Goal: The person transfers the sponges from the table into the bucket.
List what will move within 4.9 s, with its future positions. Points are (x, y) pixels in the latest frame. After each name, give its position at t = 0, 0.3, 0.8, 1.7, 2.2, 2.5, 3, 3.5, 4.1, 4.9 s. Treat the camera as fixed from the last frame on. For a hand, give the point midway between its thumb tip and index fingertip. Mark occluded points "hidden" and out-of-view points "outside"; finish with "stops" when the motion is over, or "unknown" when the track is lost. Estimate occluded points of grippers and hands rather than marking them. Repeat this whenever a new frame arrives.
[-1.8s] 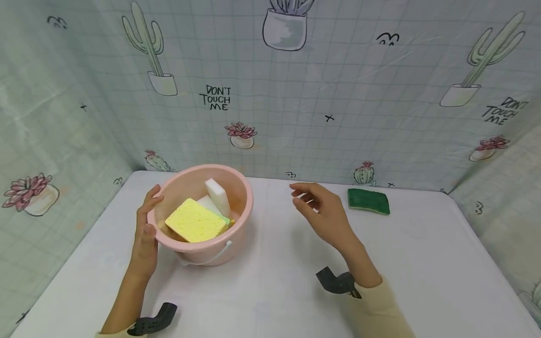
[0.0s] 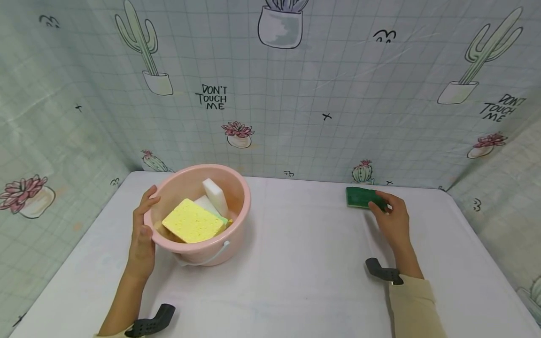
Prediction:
green scouring sponge: (366, 198) (367, 199) (361, 201) (355, 202) (354, 203) (354, 203) (352, 193) (338, 187) (312, 182) (264, 179)
right hand: (373, 198) (372, 198) (374, 200) (367, 212) (366, 212) (366, 210) (363, 202) (350, 198) (326, 194) (279, 189)

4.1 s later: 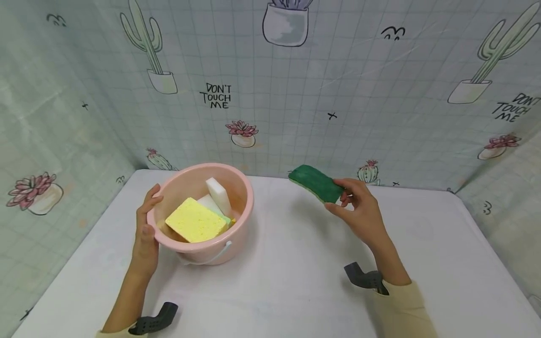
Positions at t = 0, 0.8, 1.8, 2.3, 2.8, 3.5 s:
green scouring sponge: (317, 183) (268, 180) (202, 201) (191, 208) (189, 217) (189, 218)
right hand: (330, 195) (283, 190) (215, 205) (201, 210) stops

